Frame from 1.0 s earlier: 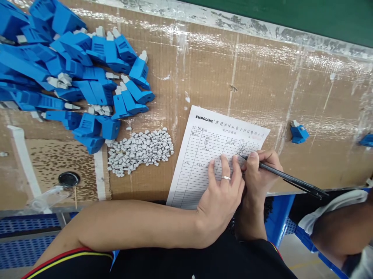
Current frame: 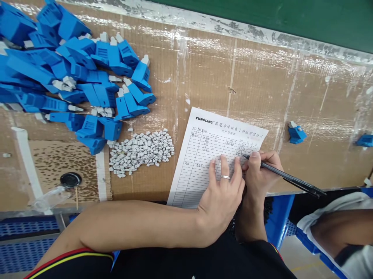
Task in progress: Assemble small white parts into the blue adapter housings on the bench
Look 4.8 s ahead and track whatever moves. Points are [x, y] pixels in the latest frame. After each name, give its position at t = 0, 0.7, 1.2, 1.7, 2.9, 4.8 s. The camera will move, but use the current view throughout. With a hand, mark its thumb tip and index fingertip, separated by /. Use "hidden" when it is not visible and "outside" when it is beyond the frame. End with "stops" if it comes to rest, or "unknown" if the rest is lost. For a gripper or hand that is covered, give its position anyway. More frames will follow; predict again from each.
white paper form: [212, 162] [212, 162] [212, 162] [212, 162] [215, 166] [342, 164]
black pen: [283, 175] [283, 174] [283, 176] [287, 182] [214, 182] [348, 162]
left hand: [234, 182]/[241, 167] [233, 182]/[241, 167] [233, 183]/[241, 168] [230, 183]/[237, 170] [194, 180]/[192, 175] [168, 217]/[164, 221]
right hand: [252, 151]/[254, 162] [251, 151]/[254, 163] [251, 152]/[254, 164] [273, 158]/[266, 160] [241, 182]/[240, 186] [182, 250]/[178, 247]

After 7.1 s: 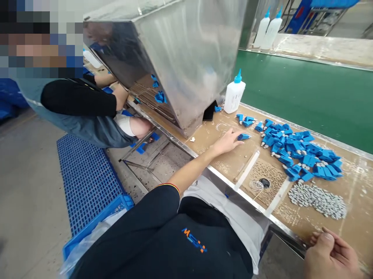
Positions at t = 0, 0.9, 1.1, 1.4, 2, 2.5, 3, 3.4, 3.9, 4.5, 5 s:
thin wooden stick: hidden [262, 194] [263, 196] [277, 205] [266, 193] stops
left hand: [239, 141]/[240, 138] [229, 157]/[230, 161] stops
right hand: [322, 228]/[319, 229] [262, 198]/[260, 203] [265, 201]/[261, 206] [277, 205]/[275, 211] [271, 197]/[265, 196] stops

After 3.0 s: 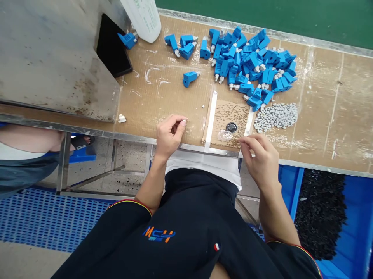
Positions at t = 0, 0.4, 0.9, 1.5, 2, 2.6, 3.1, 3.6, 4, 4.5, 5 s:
thin wooden stick: [235, 138] [236, 141] [235, 138] [236, 139] [236, 139] [234, 141] [233, 144] [232, 146] [236, 141] [234, 139] [231, 134]
right hand: [242, 142]/[235, 143] [241, 144]/[235, 144] [241, 143]/[235, 144] [242, 142]/[236, 143] [241, 143]/[235, 144] [240, 144]/[234, 145] [239, 146]/[233, 147] [238, 148]/[232, 148] [241, 145]/[236, 146] [242, 142]/[236, 144] [240, 135]/[234, 137]

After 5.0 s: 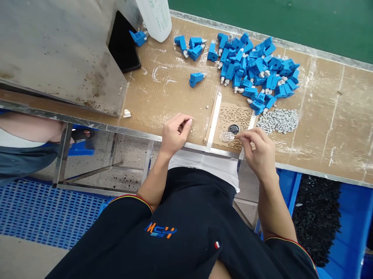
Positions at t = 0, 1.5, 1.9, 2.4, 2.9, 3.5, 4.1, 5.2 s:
thin wooden stick: [233, 135] [238, 138] [239, 136] [239, 129] [235, 129] stops
blue adapter housing: [196, 79] [196, 79] [196, 79] [196, 79] [196, 79] [196, 79] [196, 79] [195, 96]
left hand: [190, 120]/[193, 124] [191, 121]/[194, 125] [191, 120]/[194, 125] [191, 121]/[193, 125] [191, 121]/[193, 125] [191, 121]/[194, 125] [192, 123]/[192, 123] [203, 91]/[199, 91]
right hand: [242, 136]/[236, 139] [244, 140]/[237, 141] [246, 138]/[240, 139] [245, 131]/[241, 132] [241, 134]/[233, 135] [292, 148]/[273, 159] outside/[308, 171] [283, 144]/[280, 144]

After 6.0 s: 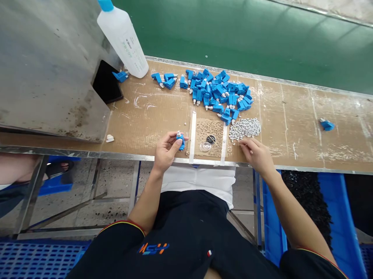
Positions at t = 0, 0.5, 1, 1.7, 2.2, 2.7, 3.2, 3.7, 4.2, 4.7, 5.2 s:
blue adapter housing: [180, 142] [180, 142] [181, 142] [180, 143] [180, 143] [180, 143] [182, 143] [193, 156] [198, 160] [199, 167] [195, 173]
small white part: hidden hidden hidden hidden [226, 146] [217, 145] [206, 144] [196, 154] [196, 158] hidden hidden
left hand: [182, 139]/[182, 136] [183, 140]/[182, 136] [183, 140]/[182, 136] [182, 142]/[182, 137] [181, 142]/[182, 138] [180, 143]/[183, 138] [180, 144]/[182, 139] [188, 159]/[190, 151] [197, 165]/[197, 156] [199, 174]/[201, 164] [195, 182]/[195, 163]
right hand: [241, 145]/[236, 147] [231, 144]/[231, 147] [234, 147]/[234, 149] [227, 147]/[229, 151] [225, 147]/[228, 150] [219, 145]/[221, 149] [208, 144]/[211, 149] [197, 156]/[199, 159] [199, 159]/[199, 164] [202, 170]/[200, 175] [193, 179]/[192, 178]

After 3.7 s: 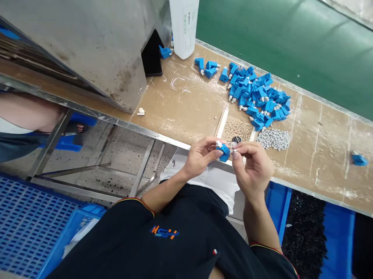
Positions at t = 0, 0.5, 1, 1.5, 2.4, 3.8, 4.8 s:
blue adapter housing: [223, 152] [228, 157] [228, 164] [224, 170] hidden [342, 164] [342, 164]
blue adapter housing: [210, 72] [210, 72] [210, 72] [210, 72] hidden [206, 127] [206, 126]
left hand: [224, 153]/[223, 146] [235, 161]/[231, 153] [233, 171]/[233, 162] [229, 178]/[227, 159] [215, 77]/[219, 71] [210, 122]/[203, 127] [208, 124]/[204, 127]
right hand: [234, 152]/[234, 156] [236, 156]/[235, 161] [237, 168]/[233, 173] [223, 175]/[224, 173] unknown

